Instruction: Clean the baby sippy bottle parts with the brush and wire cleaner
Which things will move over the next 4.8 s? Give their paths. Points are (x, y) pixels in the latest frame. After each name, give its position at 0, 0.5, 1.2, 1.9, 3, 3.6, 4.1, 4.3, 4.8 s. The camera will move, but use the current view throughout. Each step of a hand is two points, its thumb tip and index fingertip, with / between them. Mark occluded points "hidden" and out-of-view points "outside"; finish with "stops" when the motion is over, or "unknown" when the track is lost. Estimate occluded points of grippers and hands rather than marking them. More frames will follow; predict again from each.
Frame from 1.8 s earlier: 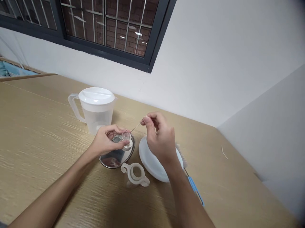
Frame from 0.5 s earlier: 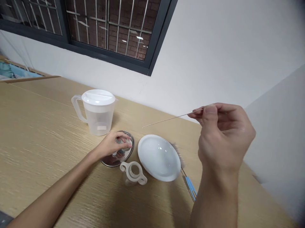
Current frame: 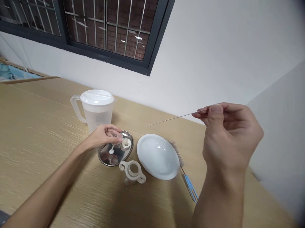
thin wire cleaner: (179, 117) (175, 117) (172, 114) (173, 152) (162, 154) stops
clear silicone nipple with weighted straw: (119, 137) (122, 143) (117, 151) (119, 153) (119, 153) hidden hidden hidden hidden
clear baby bottle with white handles: (132, 172) (132, 172) (132, 172) (132, 172) (132, 172) (133, 171) (120, 142) stops
bottle brush with blue handle: (184, 172) (184, 172) (184, 172) (184, 172) (185, 171) (216, 157) (172, 151) (161, 156) (158, 158)
left hand: (122, 140)/(121, 133) (130, 150)/(128, 143) (123, 133)/(119, 141) (119, 129)/(117, 137) (125, 168)/(132, 142) (127, 182)/(137, 160) (122, 147)/(121, 135) (119, 144)/(121, 134) (118, 144)/(122, 135)
right hand: (214, 103)/(213, 107) (210, 103)/(207, 107) (203, 103)/(202, 107) (189, 154)/(187, 156) (186, 185)/(189, 185) (217, 170)/(221, 174) (189, 163)/(190, 163) (177, 167)/(177, 168) (173, 168)/(172, 167)

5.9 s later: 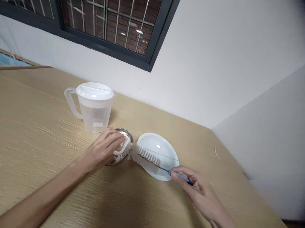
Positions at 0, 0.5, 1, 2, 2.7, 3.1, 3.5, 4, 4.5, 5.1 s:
bottle brush with blue handle: (157, 166) (154, 164) (156, 163) (152, 163) (153, 161) (151, 163) (152, 163) (152, 164) (154, 167) (150, 162)
left hand: (112, 145)/(127, 140) (117, 147)/(127, 141) (117, 150)/(128, 141) (115, 148)/(124, 140) (116, 149)/(125, 141) (115, 148)/(124, 141) (115, 150)/(130, 142) (116, 151)/(128, 142) (118, 154)/(130, 144) (113, 148)/(128, 141)
right hand: (171, 174)/(168, 177) (167, 176)/(164, 173) (173, 173)/(170, 172) (172, 175)/(169, 173) (175, 178)/(173, 169) (170, 174)/(167, 174) (171, 174)/(169, 174) (172, 175)/(171, 175) (171, 176)/(173, 176) (168, 175)/(170, 172)

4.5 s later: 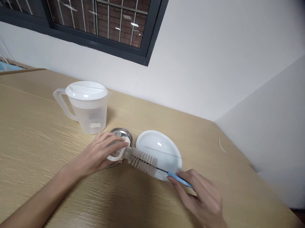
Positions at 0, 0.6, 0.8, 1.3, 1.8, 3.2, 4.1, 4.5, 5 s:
bottle brush with blue handle: (155, 167) (150, 163) (152, 163) (152, 162) (152, 163) (154, 165) (152, 166) (152, 165) (155, 167)
left hand: (116, 156)/(128, 145) (111, 150)/(125, 142) (111, 150)/(126, 141) (113, 150)/(127, 140) (118, 154)/(127, 142) (119, 158)/(128, 143) stops
right hand: (174, 177)/(176, 177) (170, 176)/(172, 172) (174, 176)/(173, 173) (170, 174)/(172, 170) (177, 173)/(177, 174) (181, 174)/(179, 178) (175, 178)/(173, 177) (173, 176)/(171, 174) (179, 176)/(180, 177)

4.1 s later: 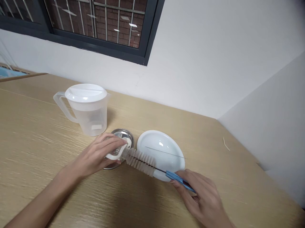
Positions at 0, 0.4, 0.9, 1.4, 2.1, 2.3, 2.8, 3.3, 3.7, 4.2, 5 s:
clear baby bottle with white handles: (116, 153) (116, 152) (116, 152) (113, 150) (114, 149) (119, 145) (121, 142) (119, 146) (117, 147) stops
bottle brush with blue handle: (154, 167) (153, 166) (157, 168) (152, 164) (156, 163) (159, 161) (160, 163) (155, 160) (154, 162) (155, 161) (151, 162)
left hand: (119, 158)/(126, 143) (119, 159)/(126, 143) (119, 159)/(126, 142) (116, 156)/(122, 139) (120, 161)/(126, 137) (123, 157)/(131, 133) (124, 149)/(131, 133) (122, 150)/(128, 136) (119, 152)/(127, 136) (119, 151)/(127, 138) (117, 150)/(126, 134)
right hand: (177, 179)/(175, 178) (176, 177)/(174, 175) (182, 177)/(182, 178) (183, 176)/(179, 172) (187, 176)/(185, 172) (187, 174)/(186, 174) (195, 180)/(187, 175) (176, 175)/(176, 172) (179, 176)/(178, 173) (180, 176)/(179, 169) (184, 177)/(178, 173)

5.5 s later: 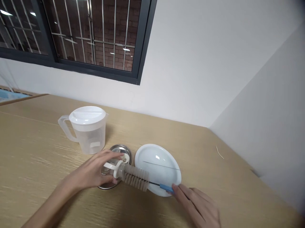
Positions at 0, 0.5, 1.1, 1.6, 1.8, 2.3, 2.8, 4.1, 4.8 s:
clear baby bottle with white handles: (112, 168) (115, 166) (116, 167) (119, 172) (118, 173) (121, 176) (117, 174) (120, 177) (120, 175)
bottle brush with blue handle: (148, 182) (151, 178) (154, 177) (158, 182) (159, 186) (163, 192) (160, 191) (163, 195) (161, 190)
left hand: (114, 176)/(123, 156) (116, 173)/(123, 155) (118, 172)/(125, 156) (119, 176)/(129, 163) (120, 177)/(129, 164) (119, 178)/(130, 167) (119, 178)/(129, 164) (121, 181)/(131, 167) (120, 179)/(131, 166)
right hand: (184, 200)/(173, 186) (175, 189)/(174, 186) (175, 185)/(176, 189) (181, 194)/(180, 199) (186, 202)/(180, 193) (190, 205)/(183, 201) (194, 210)/(182, 202) (196, 216)/(185, 206) (191, 210)/(180, 201)

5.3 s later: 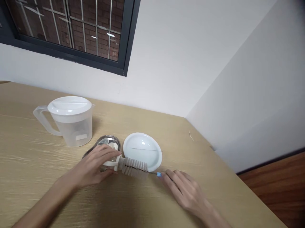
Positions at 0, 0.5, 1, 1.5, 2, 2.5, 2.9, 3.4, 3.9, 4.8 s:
left hand: (112, 165)/(122, 154) (112, 165)/(122, 155) (111, 165)/(120, 153) (113, 175)/(121, 156) (114, 178)/(123, 161) (111, 166)/(122, 156) (115, 170)/(120, 156) (113, 165)/(120, 153) (111, 165)/(120, 154) (113, 168)/(118, 154)
right hand: (169, 180)/(162, 174) (164, 176)/(158, 172) (171, 180)/(163, 176) (174, 182)/(165, 177) (174, 181)/(169, 180) (160, 173)/(159, 177) (170, 178)/(165, 178) (165, 174)/(161, 171) (159, 169)/(160, 177) (171, 179)/(162, 175)

